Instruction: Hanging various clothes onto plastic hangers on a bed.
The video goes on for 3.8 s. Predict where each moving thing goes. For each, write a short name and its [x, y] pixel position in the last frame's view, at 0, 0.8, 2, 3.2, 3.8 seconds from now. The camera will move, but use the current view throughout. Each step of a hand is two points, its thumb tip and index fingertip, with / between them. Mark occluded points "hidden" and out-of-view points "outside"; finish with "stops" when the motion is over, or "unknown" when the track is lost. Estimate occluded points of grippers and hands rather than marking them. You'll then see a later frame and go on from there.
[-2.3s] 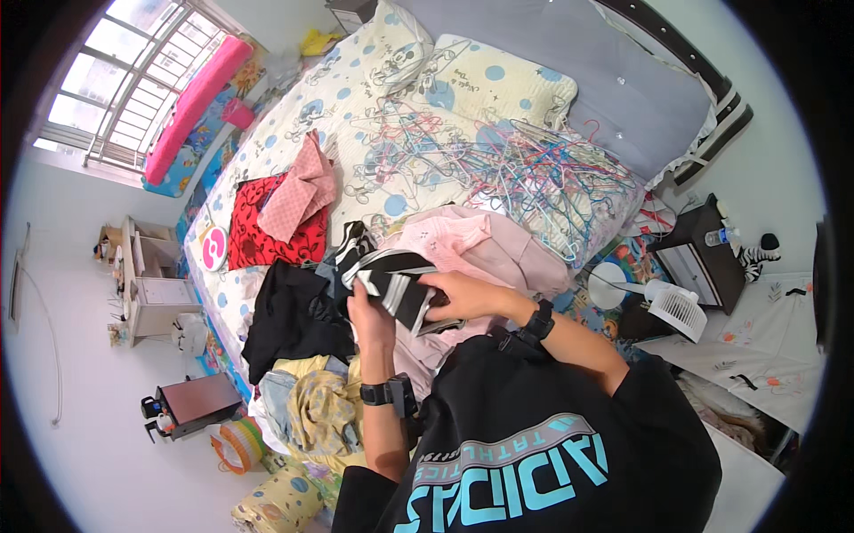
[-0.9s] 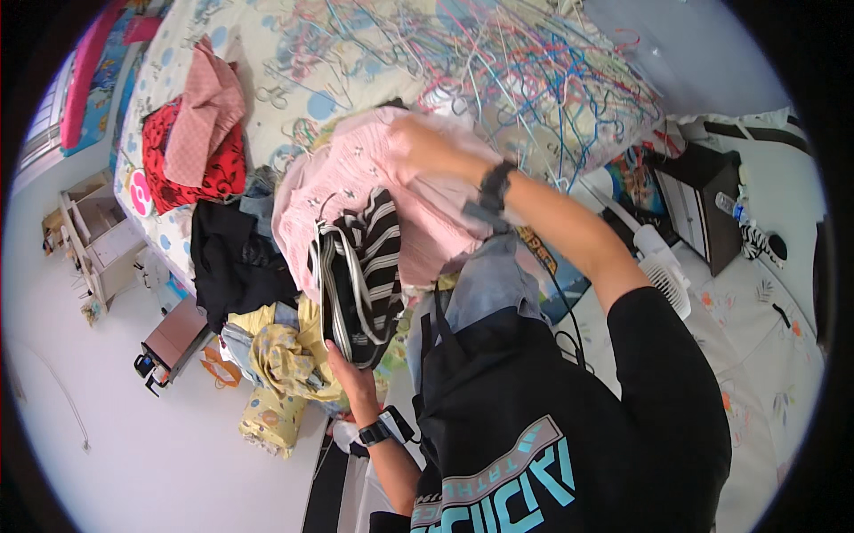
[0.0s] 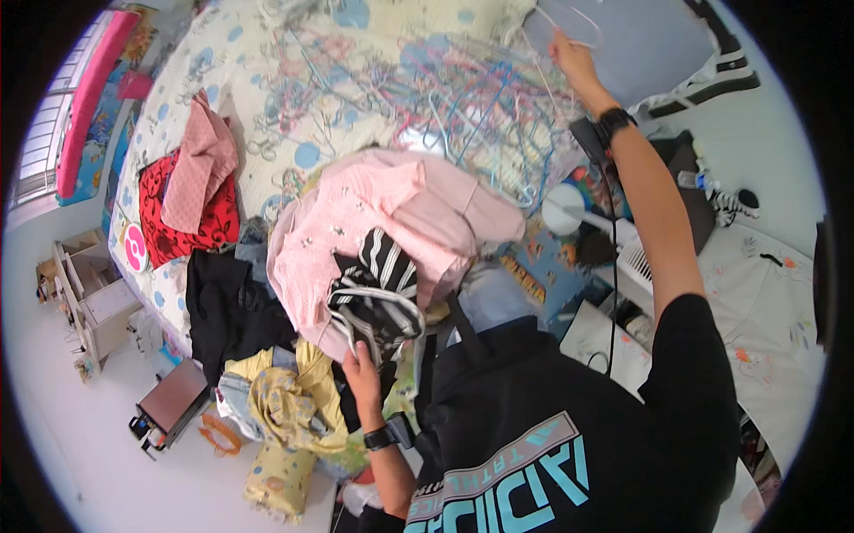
black and white striped shirt: [375, 296] [330, 320] [228, 218] [316, 275] [285, 248]
pale pink plastic hanger: [554, 53] [401, 266] [353, 152] [353, 181] [362, 102]
left hand: [362, 342]/[369, 346] [325, 354]/[309, 323] [193, 331]/[179, 322] [219, 277]/[234, 260] [185, 279]/[189, 260]
right hand: [553, 35]/[554, 57] [378, 221]/[381, 237] outside/[380, 21] [389, 101]/[392, 139] [453, 19]/[443, 54]

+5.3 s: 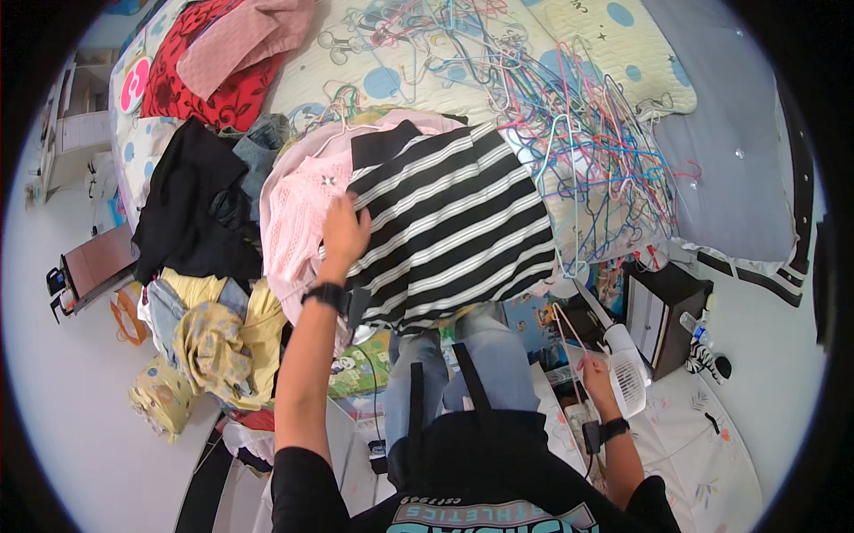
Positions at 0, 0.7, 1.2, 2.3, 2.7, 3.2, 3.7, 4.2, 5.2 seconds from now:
black and white striped shirt: [447, 227] [467, 257] [422, 348] [304, 371] [334, 429] [296, 498] [166, 480] [236, 504] [224, 438]
pale pink plastic hanger: [578, 360] [568, 351] [530, 368] [467, 375] [587, 463] outside [142, 517] [162, 524] [187, 474]
left hand: [367, 214]/[354, 199] [404, 306]/[414, 290] [435, 428]/[433, 423] [423, 461]/[409, 442] outside [166, 518]/[189, 504] outside outside [160, 474]/[178, 467]
right hand: [586, 358]/[581, 373] [587, 385]/[591, 385] [524, 386]/[554, 381] [436, 384]/[434, 364] [511, 468]/[495, 440] outside [191, 482]/[136, 467] [290, 513]/[255, 510] [241, 457]/[215, 477]

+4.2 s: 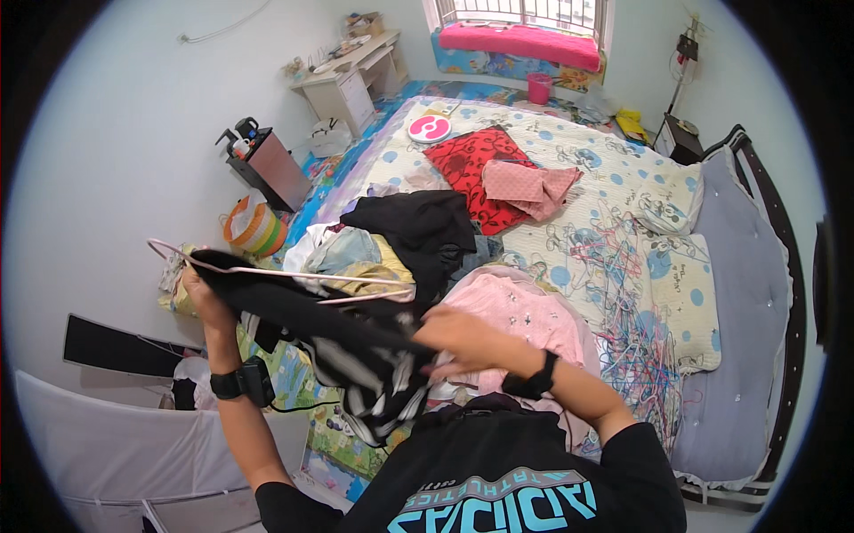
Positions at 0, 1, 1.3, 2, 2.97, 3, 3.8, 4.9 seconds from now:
black and white striped shirt: [354, 346] [430, 310] [473, 331] [488, 349] [507, 387] [508, 391] [523, 365] [525, 363]
pale pink plastic hanger: [274, 273] [439, 282] [478, 286] [498, 320] [496, 405] [495, 414] hidden hidden
left hand: [203, 256]/[220, 259] [419, 262]/[403, 279] [445, 285]/[428, 299] [455, 330]/[447, 326] [404, 392]/[400, 384] [399, 397]/[396, 388] [451, 340]/[451, 334] [407, 413]/[408, 418]
right hand: [430, 372]/[421, 344] [506, 300]/[498, 289] [534, 313]/[530, 294] [544, 335]/[537, 314] [585, 424]/[588, 416] [586, 434]/[589, 426] [596, 359]/[602, 356] [693, 378]/[696, 382]

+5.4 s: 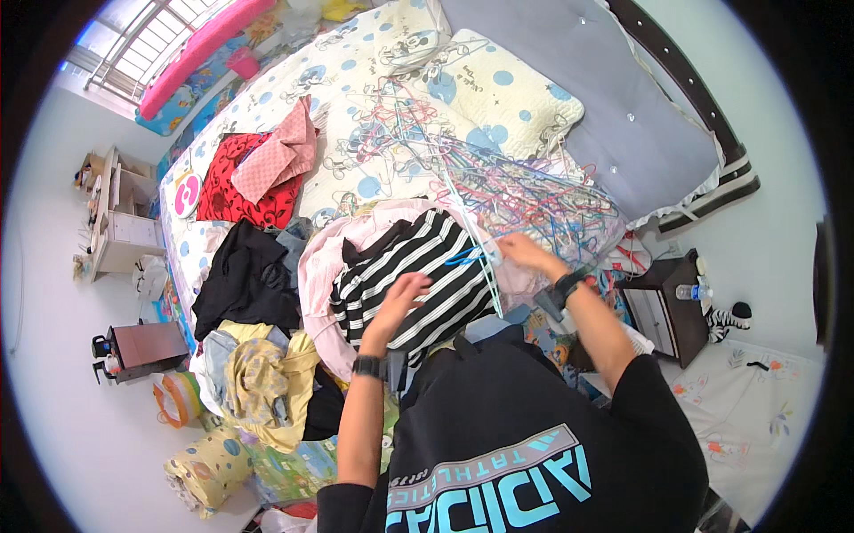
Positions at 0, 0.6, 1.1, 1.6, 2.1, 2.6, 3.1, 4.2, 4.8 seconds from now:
pale mint plastic hanger: [478, 253] [469, 258] [324, 288] [303, 385] [328, 365] [394, 295] [397, 309] [335, 338] [332, 301]
blue plastic hanger: [467, 257] [512, 248] [566, 194] hidden hidden hidden hidden hidden hidden
yellow patterned shorts: [256, 380] [256, 380] [256, 380] [256, 380] [256, 380] [259, 381] [280, 313] [324, 289] [306, 308]
left hand: [417, 282]/[425, 283] [472, 259]/[476, 271] [327, 304]/[329, 300] [314, 404]/[318, 401] [336, 351]/[334, 343] [263, 396]/[244, 397] [243, 343]/[252, 321] [300, 318]/[303, 295] [299, 327]/[306, 315]
right hand: [490, 246]/[499, 252] [478, 253]/[486, 258] [569, 173]/[563, 179] [508, 231]/[515, 226] [365, 352]/[336, 324] [398, 312]/[402, 309] [362, 301]/[366, 297] [340, 365]/[330, 341] [340, 324]/[336, 311]

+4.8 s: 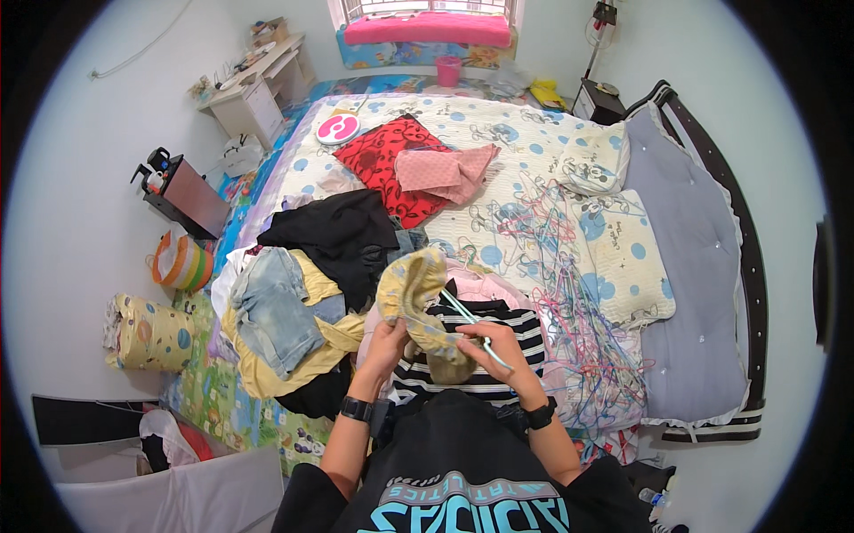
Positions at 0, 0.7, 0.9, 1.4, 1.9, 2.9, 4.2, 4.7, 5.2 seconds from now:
pale mint plastic hanger: [470, 324] [476, 351] [482, 358] [486, 370] [485, 364] [459, 334] [464, 315] [465, 319] [491, 305]
yellow patterned shorts: [420, 309] [378, 323] [385, 313] [385, 299] [389, 327] [376, 350] [401, 287] [400, 257] [442, 241]
left hand: [406, 318]/[417, 314] [361, 299]/[368, 292] [371, 300]/[378, 296] [353, 299]/[358, 296] [366, 332]/[380, 318] [350, 317]/[361, 311] [375, 317]/[377, 316] [413, 275]/[389, 246] [404, 313]/[404, 292]
right hand: [462, 344]/[463, 333] [501, 359]/[489, 353] [494, 352]/[479, 352] [510, 341]/[498, 344] [502, 343]/[487, 344] [497, 334]/[483, 334] [484, 293]/[473, 289] [487, 315]/[470, 317] [527, 287]/[517, 282]

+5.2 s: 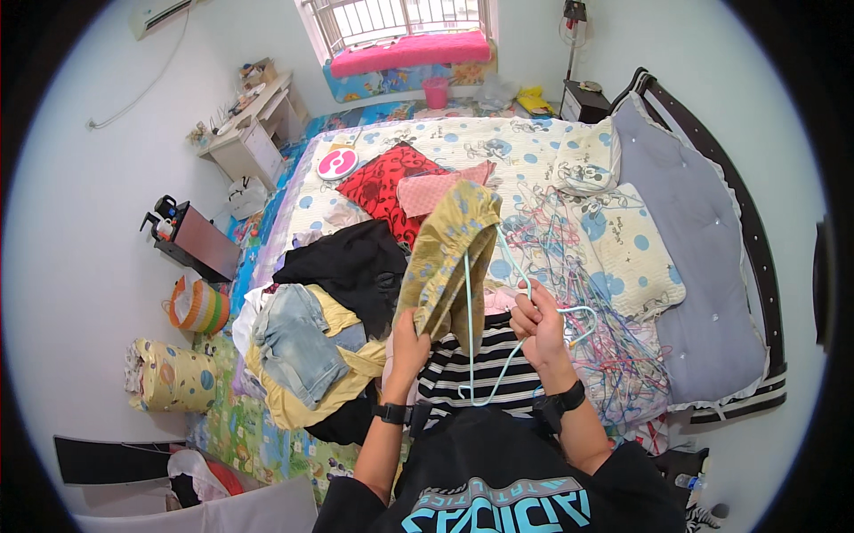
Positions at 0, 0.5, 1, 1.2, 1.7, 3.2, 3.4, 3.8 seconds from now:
pale mint plastic hanger: [502, 313] [520, 324] [497, 313] [480, 312] [458, 305] [456, 366] [481, 286] [497, 284]
yellow patterned shorts: [450, 260] [501, 291] [531, 316] [527, 313] [491, 314] [484, 391] [479, 358] [496, 344]
left hand: [421, 332]/[420, 313] [439, 365]/[445, 355] [459, 342]/[457, 333] [459, 340]/[451, 322] [416, 350]/[419, 347] [352, 389]/[345, 386] [391, 317]/[384, 316] [442, 331]/[441, 318]
right hand: [533, 292]/[523, 289] [551, 282]/[548, 282] [484, 303]/[501, 296] [470, 307]/[487, 294] [523, 298]/[521, 289] [590, 383]/[597, 374] [565, 325]/[569, 320] [540, 348]/[542, 344]

